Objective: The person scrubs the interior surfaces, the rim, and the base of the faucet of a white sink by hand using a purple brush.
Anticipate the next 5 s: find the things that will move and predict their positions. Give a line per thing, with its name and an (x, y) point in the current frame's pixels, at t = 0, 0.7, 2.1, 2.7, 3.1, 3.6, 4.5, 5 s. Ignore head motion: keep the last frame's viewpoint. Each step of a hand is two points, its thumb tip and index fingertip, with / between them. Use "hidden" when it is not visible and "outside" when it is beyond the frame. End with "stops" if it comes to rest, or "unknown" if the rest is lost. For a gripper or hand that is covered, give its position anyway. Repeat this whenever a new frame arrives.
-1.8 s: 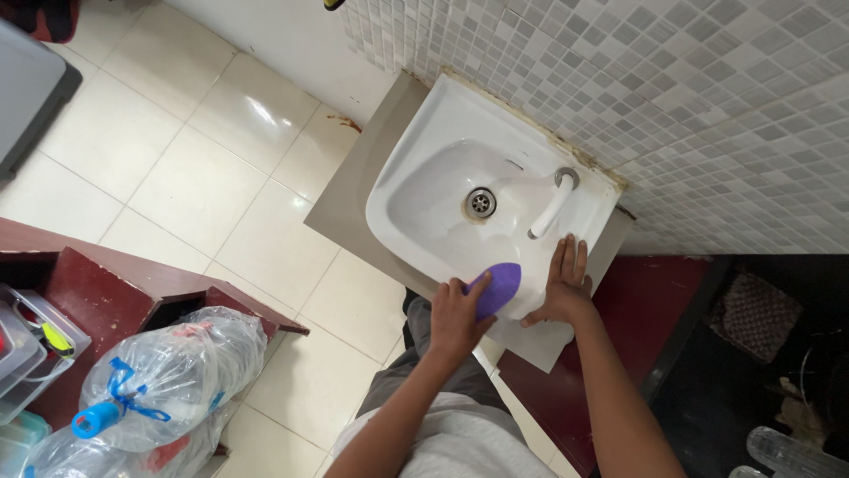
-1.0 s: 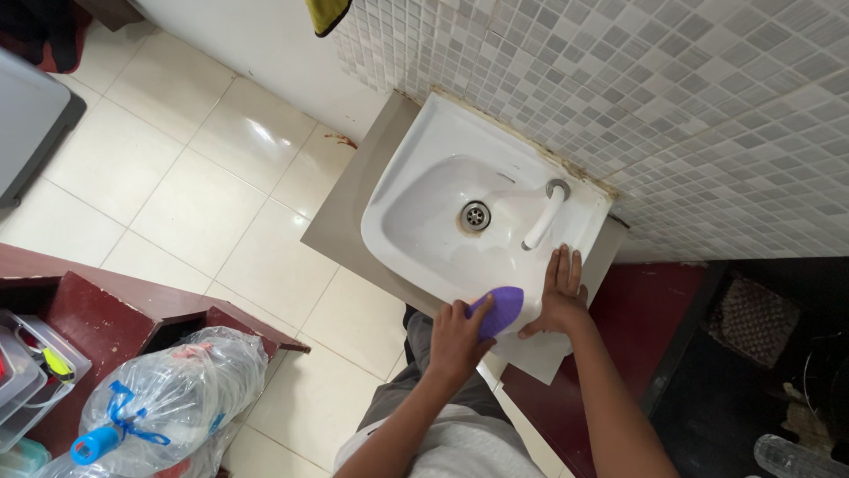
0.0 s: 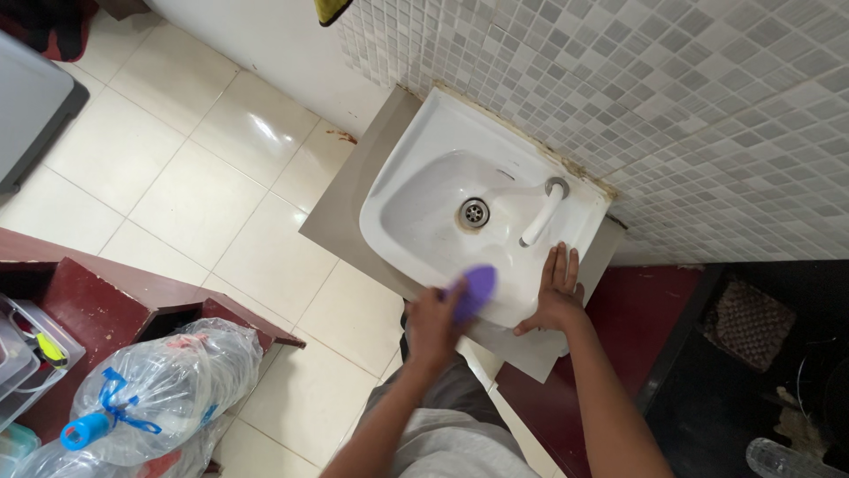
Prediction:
purple scrub brush: (474, 292) (486, 308) (403, 248) (370, 227) (478, 299) (359, 225) (369, 224) (465, 291)
left hand: (469, 319)/(462, 281) (480, 339)/(477, 295) (415, 274)/(389, 238) (386, 253)/(355, 221) (476, 332)/(467, 289) (378, 251)/(345, 220) (385, 251)/(352, 219) (461, 322)/(455, 278)

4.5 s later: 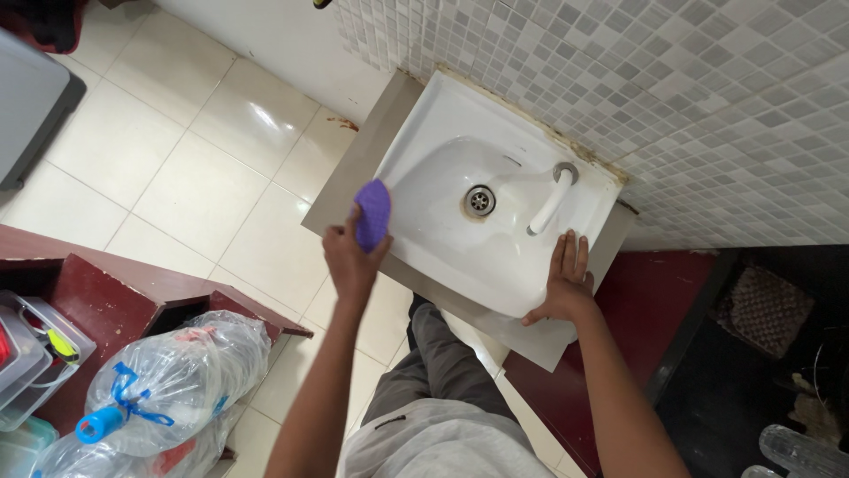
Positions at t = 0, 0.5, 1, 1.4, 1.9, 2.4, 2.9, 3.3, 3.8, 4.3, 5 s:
purple scrub brush: (373, 214) (473, 281) (413, 247) (469, 281) (449, 270) (368, 228) (485, 292) (324, 214) (430, 261) (400, 245) (381, 238)
left hand: (390, 241)/(356, 209) (469, 313)/(462, 268) (421, 273)/(399, 235) (466, 311)/(459, 267) (459, 296)/(437, 258) (388, 253)/(352, 223) (483, 322)/(471, 275) (350, 239)/(306, 212) (433, 290)/(412, 244) (417, 271)/(378, 239) (396, 264)/(357, 229)

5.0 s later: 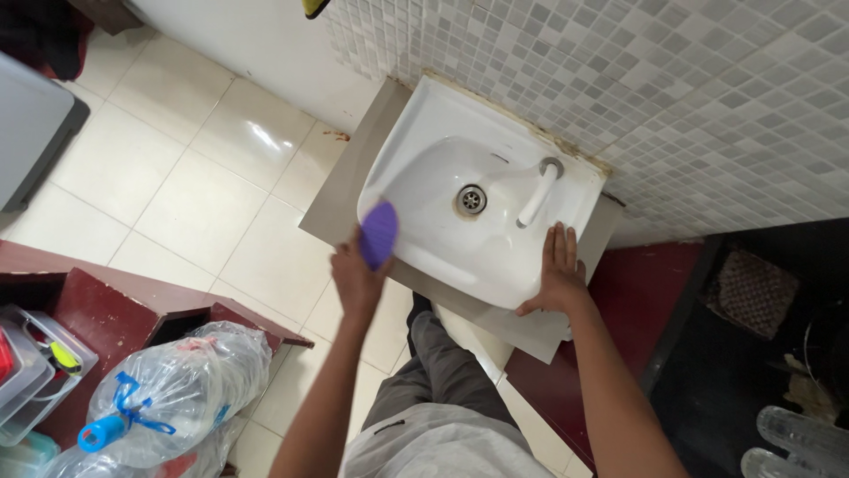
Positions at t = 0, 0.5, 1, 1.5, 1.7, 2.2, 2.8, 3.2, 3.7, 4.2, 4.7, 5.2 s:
purple scrub brush: (378, 234) (498, 305) (490, 290) (544, 275) (519, 308) (595, 195) (608, 189) (582, 245) (589, 243) (593, 216) (588, 229) (544, 280)
left hand: (393, 259)/(355, 226) (491, 334)/(487, 284) (477, 324)/(457, 266) (467, 286)/(458, 253) (474, 274)/(460, 244) (507, 306)/(474, 254) (509, 306)/(477, 258) (510, 306)/(478, 258) (510, 306)/(479, 258) (509, 307)/(478, 260) (507, 309)/(478, 259) (503, 302)/(468, 252)
right hand: (520, 320)/(553, 229) (517, 309)/(520, 266) (497, 314)/(521, 276) (544, 302)/(556, 266) (534, 334)/(526, 298) (594, 221)/(606, 186) (601, 218)/(614, 183) (590, 271)/(592, 232) (590, 271)/(595, 234) (593, 245)/(603, 211) (592, 257)/(598, 221) (539, 305)/(557, 274)

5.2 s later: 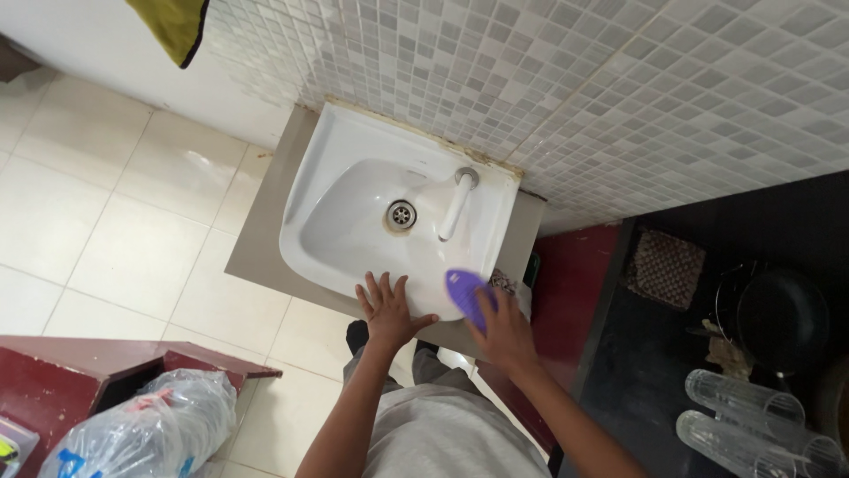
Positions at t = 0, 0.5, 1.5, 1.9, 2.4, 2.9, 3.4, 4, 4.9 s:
purple scrub brush: (470, 296) (493, 222) (488, 245) (491, 223) (496, 210) (473, 260) (478, 217) (484, 201) (475, 235)
left hand: (438, 320)/(400, 276) (431, 324)/(405, 275) (431, 326)/(405, 275) (430, 329)/(404, 276) (426, 329)/(403, 277) (424, 325)/(400, 277) (424, 323)/(401, 276) (423, 323)/(401, 276) (416, 300)/(401, 273)
right hand: (467, 322)/(481, 288) (471, 246)/(499, 219) (468, 267)/(498, 241) (470, 246)/(499, 220) (473, 229)/(505, 206) (450, 281)/(484, 254) (451, 245)/(488, 213) (457, 225)/(496, 197) (451, 263)/(485, 232)

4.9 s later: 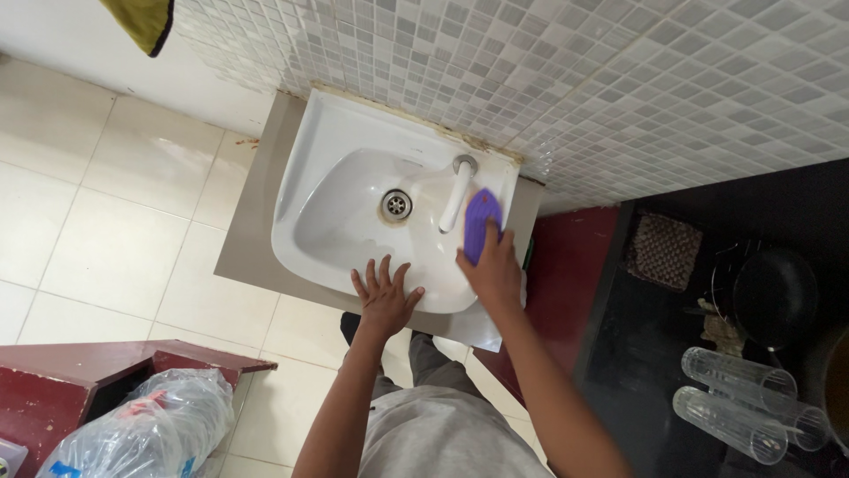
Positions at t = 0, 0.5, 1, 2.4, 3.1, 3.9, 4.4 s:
purple scrub brush: (482, 224) (497, 203) (486, 251) (511, 219) (488, 265) (489, 250) (502, 207)
right hand: (459, 254)/(491, 220) (474, 233)/(508, 196) (470, 283)/(497, 242) (494, 252)/(519, 208) (468, 296)/(499, 258) (467, 279)/(500, 243) (477, 225)/(516, 198)

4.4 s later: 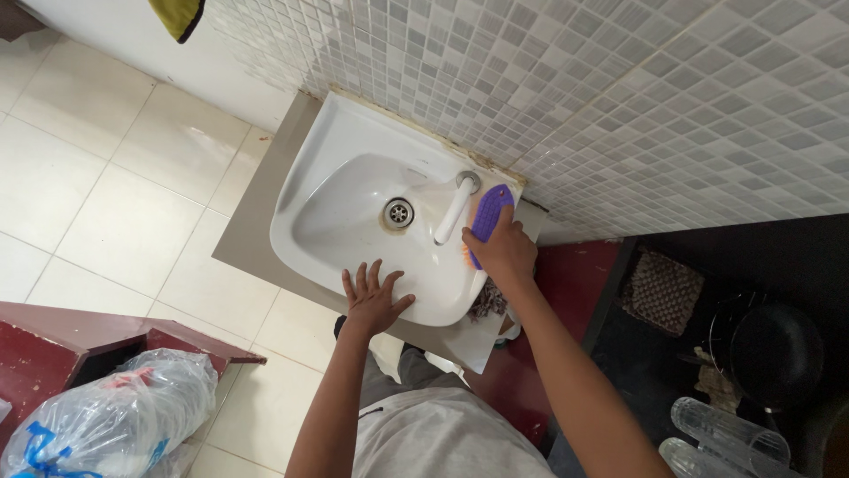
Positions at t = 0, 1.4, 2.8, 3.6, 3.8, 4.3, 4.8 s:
purple scrub brush: (490, 220) (486, 222) (469, 245) (451, 277) (409, 300) (437, 303) (438, 307)
left hand: (413, 300)/(399, 275) (412, 299)/(399, 275) (408, 297)/(397, 275) (399, 296)/(388, 275) (387, 286)/(388, 274) (351, 294)/(362, 277) (374, 301)/(356, 268)
right hand: (463, 236)/(504, 214) (458, 249)/(496, 220) (442, 269)/(482, 240) (431, 304)/(466, 272) (402, 327)/(430, 283) (412, 328)/(447, 294) (414, 328)/(454, 298)

